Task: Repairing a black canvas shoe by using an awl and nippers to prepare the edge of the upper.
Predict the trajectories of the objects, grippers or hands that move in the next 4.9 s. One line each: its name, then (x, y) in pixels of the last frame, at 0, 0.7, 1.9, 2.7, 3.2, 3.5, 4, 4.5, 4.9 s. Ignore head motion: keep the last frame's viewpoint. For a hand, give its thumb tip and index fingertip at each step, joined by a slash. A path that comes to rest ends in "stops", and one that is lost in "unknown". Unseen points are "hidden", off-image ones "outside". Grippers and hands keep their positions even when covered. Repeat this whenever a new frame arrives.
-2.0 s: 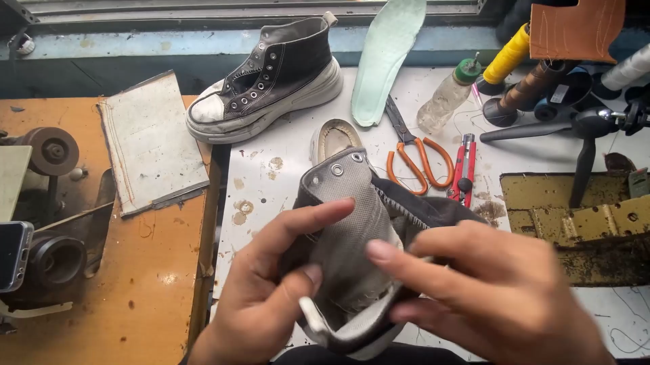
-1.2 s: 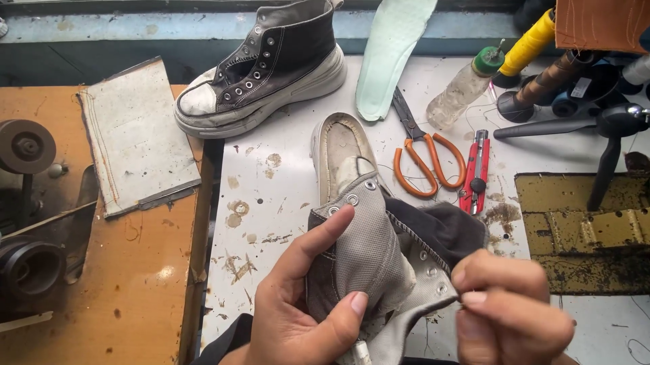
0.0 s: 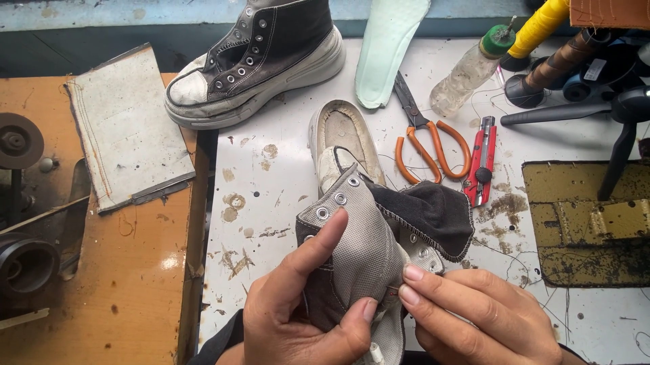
left hand: (369, 299)/(336, 213) (368, 297)/(339, 217) (368, 297)/(338, 206) (368, 296)/(336, 210) (366, 296)/(335, 214) (367, 293)/(338, 216) (375, 293)/(348, 220) (370, 294)/(342, 215) (371, 293)/(342, 217)
right hand: (415, 318)/(405, 293) (410, 310)/(404, 288) (411, 307)/(406, 289) (412, 304)/(409, 289) (412, 307)/(407, 289) (411, 304)/(406, 287) (412, 301)/(407, 280) (414, 306)/(411, 285) (410, 309)/(409, 286)

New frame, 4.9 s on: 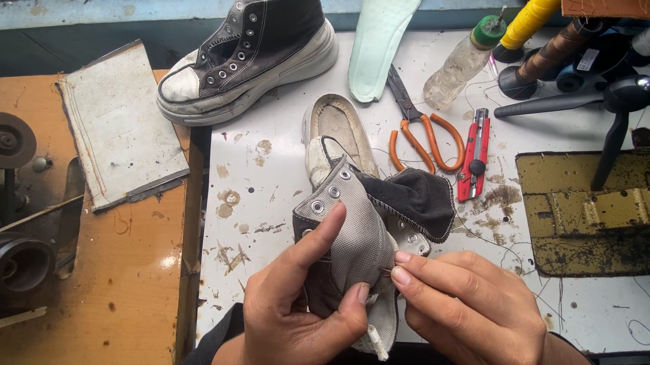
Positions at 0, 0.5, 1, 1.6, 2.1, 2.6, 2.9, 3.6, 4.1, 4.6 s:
black canvas shoe upper: (362, 235) (365, 237) (401, 267) (372, 251) (371, 247) (372, 245) (369, 247) (371, 252) (376, 250) (375, 248)
left hand: (363, 284)/(333, 210) (367, 286)/(338, 210) (396, 316)/(397, 240) (367, 283)/(349, 222) (365, 277)/(353, 225) (364, 272)/(350, 226) (355, 270)/(343, 215) (361, 280)/(348, 220) (370, 279)/(360, 227) (374, 279)/(360, 234)
right hand: (402, 299)/(400, 277) (400, 294)/(402, 276) (495, 214)/(510, 204) (417, 323)/(401, 296) (410, 317)/(396, 290) (403, 307)/(395, 284) (401, 303)/(394, 283) (408, 312)/(400, 288) (415, 319)/(404, 288) (409, 304)/(400, 279)

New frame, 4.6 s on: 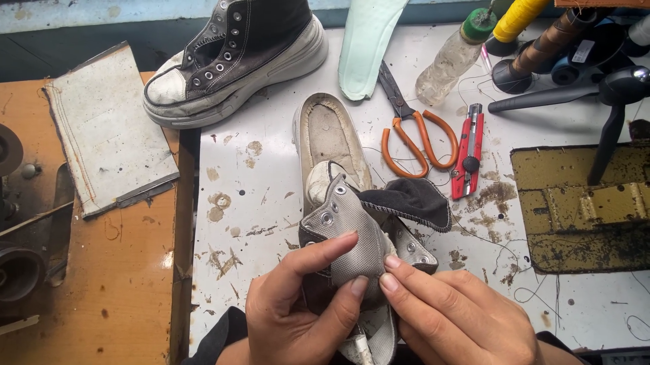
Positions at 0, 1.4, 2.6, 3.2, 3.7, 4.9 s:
black canvas shoe upper: (362, 251) (354, 256) (356, 255) (356, 256) (357, 256) (373, 270)
left hand: (362, 284)/(346, 238) (346, 271)/(337, 227) (346, 269)/(341, 225) (351, 276)/(346, 228) (353, 277)/(349, 227) (366, 296)/(358, 239)
right hand: (398, 308)/(389, 283) (392, 315)/(384, 287) (392, 310)/(384, 290) (390, 313)/(382, 291) (391, 315)/(385, 293) (466, 251)/(471, 235)

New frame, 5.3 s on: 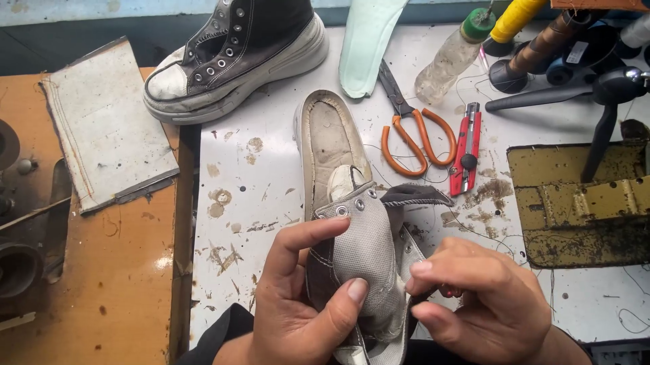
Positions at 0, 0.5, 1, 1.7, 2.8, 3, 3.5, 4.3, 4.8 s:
black canvas shoe upper: (366, 260) (358, 265) (423, 272) (358, 190) (389, 198) (393, 205) (383, 201) (311, 230) (325, 217)
small orange-handled awl: (449, 291) (433, 321) (449, 316) (474, 307) (463, 319) (467, 316) (466, 301) (461, 322) (450, 321)
left hand: (358, 286)/(341, 226) (326, 274)/(331, 226) (391, 310)/(369, 287) (387, 309)/(368, 220) (392, 289)/(402, 247) (391, 289)/(403, 238) (383, 284)/(392, 224) (383, 327)/(416, 297) (383, 299)/(385, 291)
right hand: (416, 312)/(421, 266) (382, 346)/(382, 317) (522, 278)/(530, 254) (405, 319)/(431, 259) (424, 302)/(422, 294) (424, 300)/(427, 302) (425, 296)/(432, 301) (413, 327)/(406, 299) (413, 303)/(402, 302)

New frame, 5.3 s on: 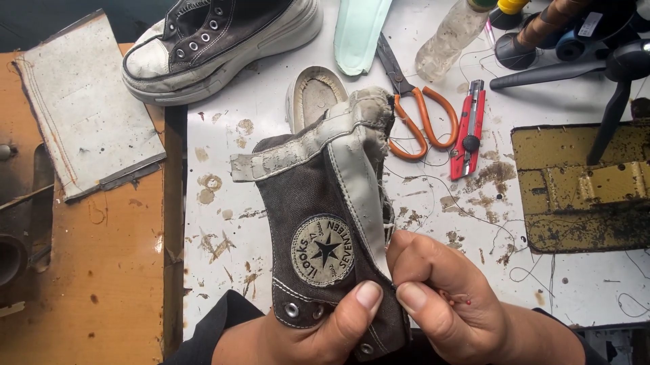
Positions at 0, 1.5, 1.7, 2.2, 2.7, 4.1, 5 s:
black canvas shoe upper: (323, 213) (271, 224) (255, 219) (235, 238) (249, 231) (264, 222) (280, 225)
small orange-handled awl: (455, 300) (432, 273) (429, 277) (383, 273) (393, 273) (379, 266) (388, 264)
left hand: (373, 288)/(406, 272) (369, 289)/(374, 247) (355, 269)/(352, 240) (348, 275)/(350, 237) (350, 274)/(356, 239) (337, 254)/(356, 235) (346, 253)/(363, 233)
right hand: (408, 292)/(409, 302) (408, 284)/(388, 270) (448, 305)/(453, 247) (411, 292)/(389, 270) (413, 281)/(392, 262) (393, 282)/(382, 266) (402, 278)/(387, 258)

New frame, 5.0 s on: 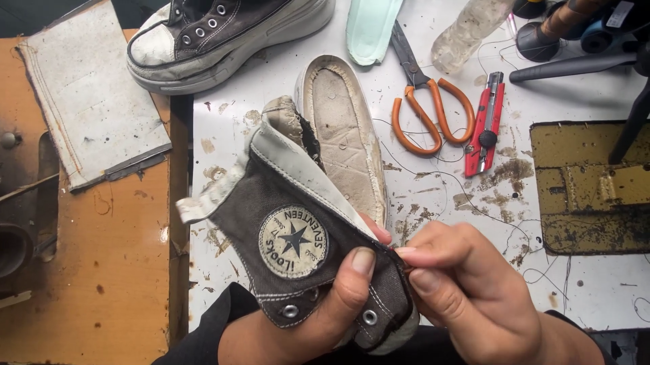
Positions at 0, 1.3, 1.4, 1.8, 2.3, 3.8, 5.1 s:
black canvas shoe upper: (295, 223) (331, 228) (337, 231) (336, 224) (341, 229) (276, 258) (289, 270)
small orange-handled awl: (406, 267) (448, 263) (445, 266) (442, 256) (433, 264) (406, 267) (408, 266)
left hand: (364, 254)/(381, 234) (411, 286)/(427, 247) (415, 287)/(429, 243) (402, 277)/(419, 235) (409, 283)/(409, 219) (376, 272)/(346, 221) (389, 275)/(358, 233)
right hand: (421, 282)/(405, 261) (433, 277)/(439, 282) (433, 277)/(441, 282) (421, 269)/(431, 278) (424, 267)/(423, 273) (433, 287)/(419, 261) (437, 281)/(422, 260)

